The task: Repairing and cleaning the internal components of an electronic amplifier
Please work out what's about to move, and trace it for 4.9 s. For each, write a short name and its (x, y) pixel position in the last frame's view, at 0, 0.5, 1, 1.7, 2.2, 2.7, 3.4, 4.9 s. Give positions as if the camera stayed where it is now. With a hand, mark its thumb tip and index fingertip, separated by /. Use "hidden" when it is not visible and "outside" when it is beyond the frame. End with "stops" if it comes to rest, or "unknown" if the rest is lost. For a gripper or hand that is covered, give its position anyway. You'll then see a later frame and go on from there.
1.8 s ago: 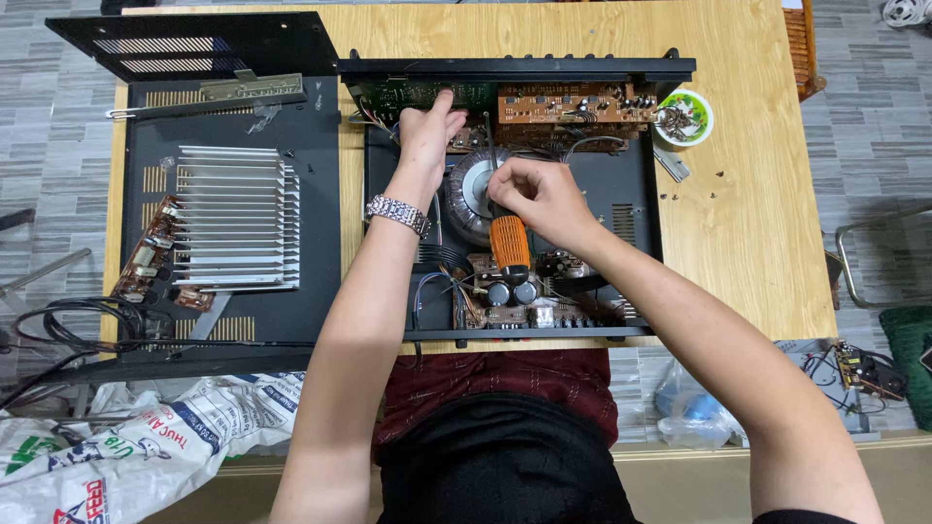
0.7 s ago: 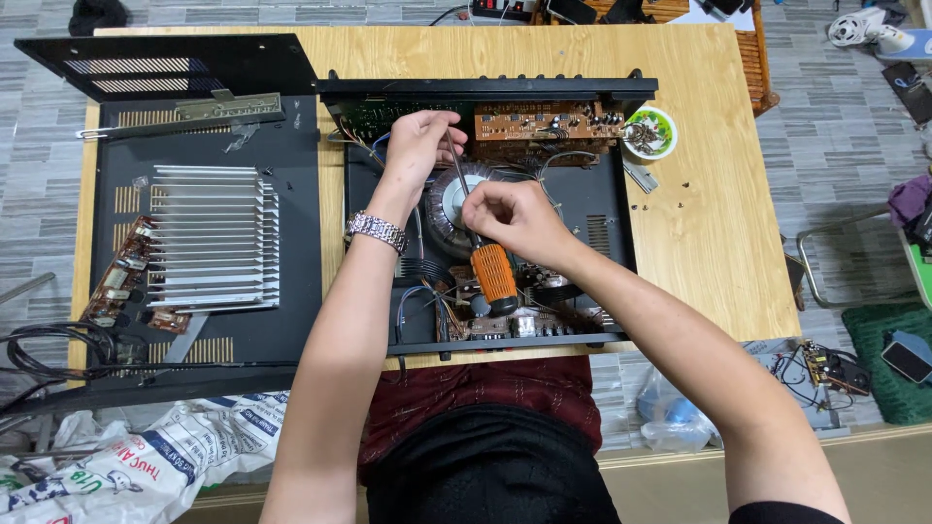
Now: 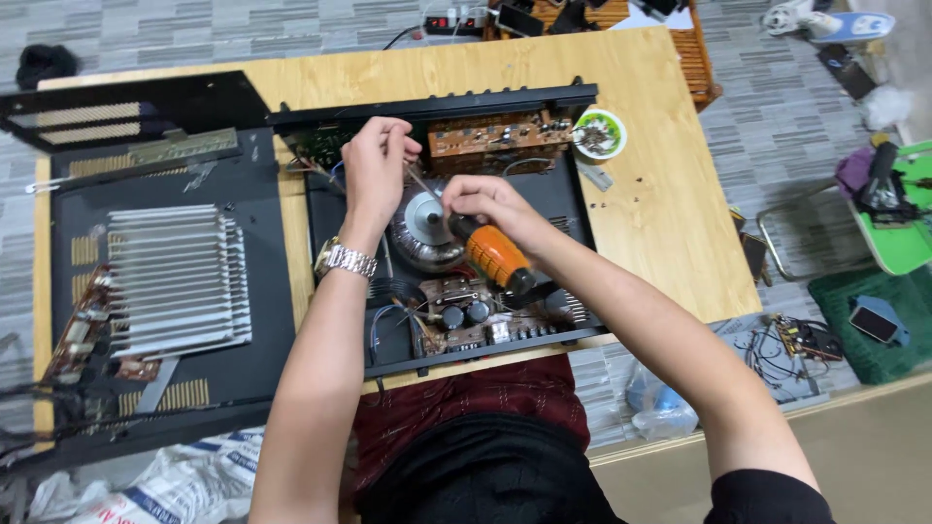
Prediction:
orange-handled screwdriver: (460, 226) (510, 198) (534, 148) (521, 157) (519, 155) (612, 142) (646, 189) (688, 256)
small screw: hidden (418, 118) (503, 154) (494, 158) (494, 174) hidden hidden (624, 218)
left hand: (395, 128)/(409, 126) (403, 113)/(421, 104) (492, 166)/(507, 152) (489, 164)/(496, 161) (495, 181)/(490, 169) (496, 169)/(487, 171) (405, 131)/(397, 139) (390, 121)/(401, 149)
right hand: (450, 197)/(439, 208) (508, 195)/(498, 206) (506, 167)/(509, 160) (500, 163)/(496, 161) (498, 174)/(499, 173) (594, 152)/(591, 146) (628, 198)/(632, 192) (687, 254)/(692, 241)

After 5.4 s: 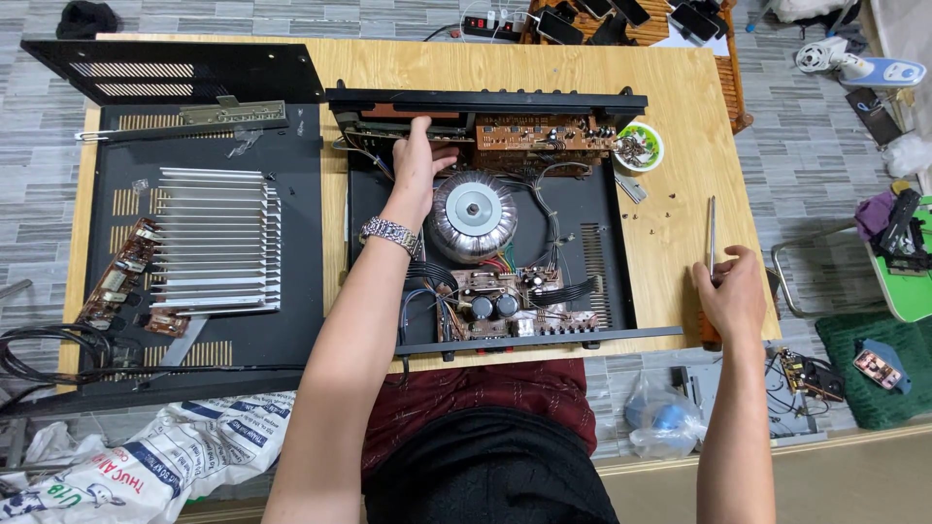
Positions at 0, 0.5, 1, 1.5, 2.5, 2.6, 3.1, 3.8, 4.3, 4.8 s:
display circuit board: (409, 135) (410, 138) (424, 143) (444, 162) (436, 186) (436, 189) (434, 189) (437, 193) (435, 198) (432, 200)
left hand: (428, 119)/(427, 132) (424, 121)/(436, 140) (440, 123)/(445, 153) (468, 145)/(462, 178) (370, 150)/(370, 159) (371, 154)/(373, 162) (369, 149)/(368, 164) (370, 151)/(376, 167) (369, 156)/(376, 172) (367, 159)/(374, 175)
right hand: (698, 264)/(727, 252) (567, 206)/(574, 166) (453, 179)/(454, 125) (439, 190)/(436, 144) (427, 204)/(444, 160) (422, 202)/(439, 166) (427, 201)/(439, 176) (426, 214)/(440, 178) (422, 222)/(441, 188) (417, 217)/(425, 182)

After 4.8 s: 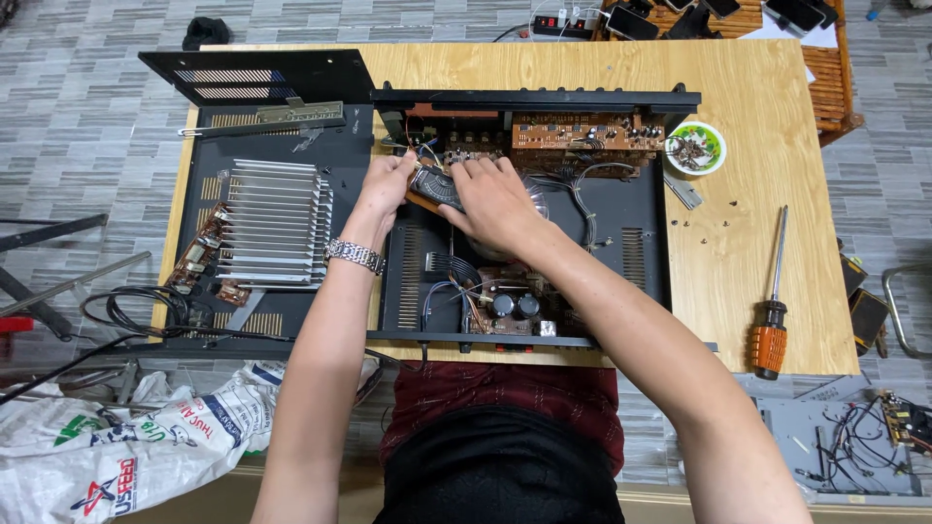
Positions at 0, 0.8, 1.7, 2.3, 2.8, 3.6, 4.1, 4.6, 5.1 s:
left hand: (412, 155)/(418, 170) (409, 156)/(415, 171) (410, 151)/(416, 170) (403, 150)/(401, 142) (405, 173)/(417, 162) (401, 164)/(408, 164) stops

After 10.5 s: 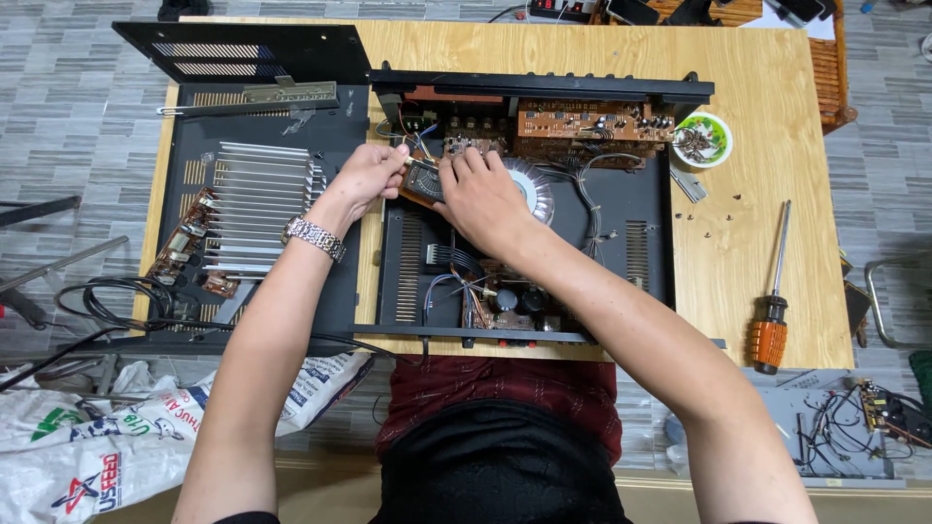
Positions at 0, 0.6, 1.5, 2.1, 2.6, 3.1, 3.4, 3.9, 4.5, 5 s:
wires with white connector: (406, 159) (406, 161) (390, 132) (393, 124) (391, 120) stops
left hand: (405, 145)/(410, 168) (406, 146)/(409, 170) (383, 128)/(380, 138) (413, 143)/(403, 104) (409, 132)/(418, 134) (408, 147)/(418, 144) (408, 149)/(416, 142) (410, 146)/(414, 139) stops

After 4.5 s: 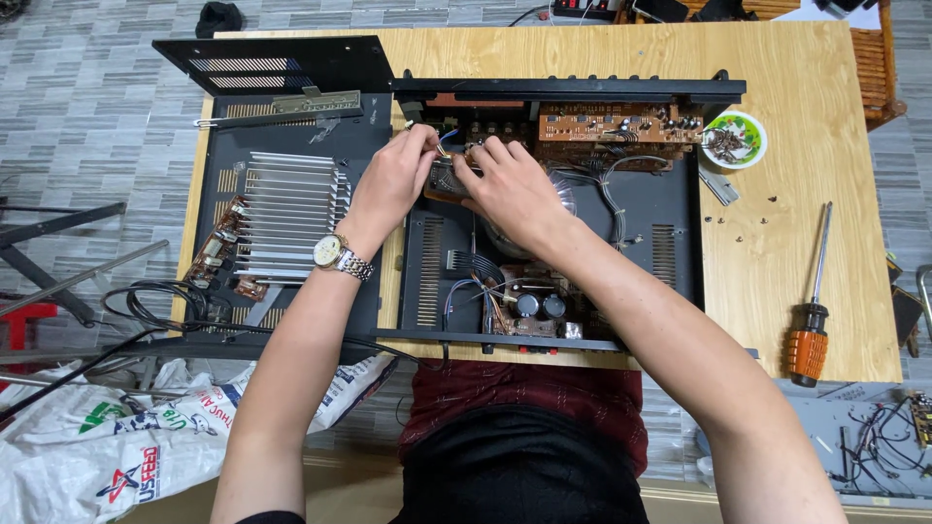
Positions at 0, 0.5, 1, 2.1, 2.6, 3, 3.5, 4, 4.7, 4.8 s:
left hand: (432, 154)/(436, 145) (431, 155)/(435, 142) (434, 154)/(438, 143) (419, 140)/(416, 126) (416, 142)/(414, 131) (433, 151)/(439, 150) (434, 154)/(424, 137) stops

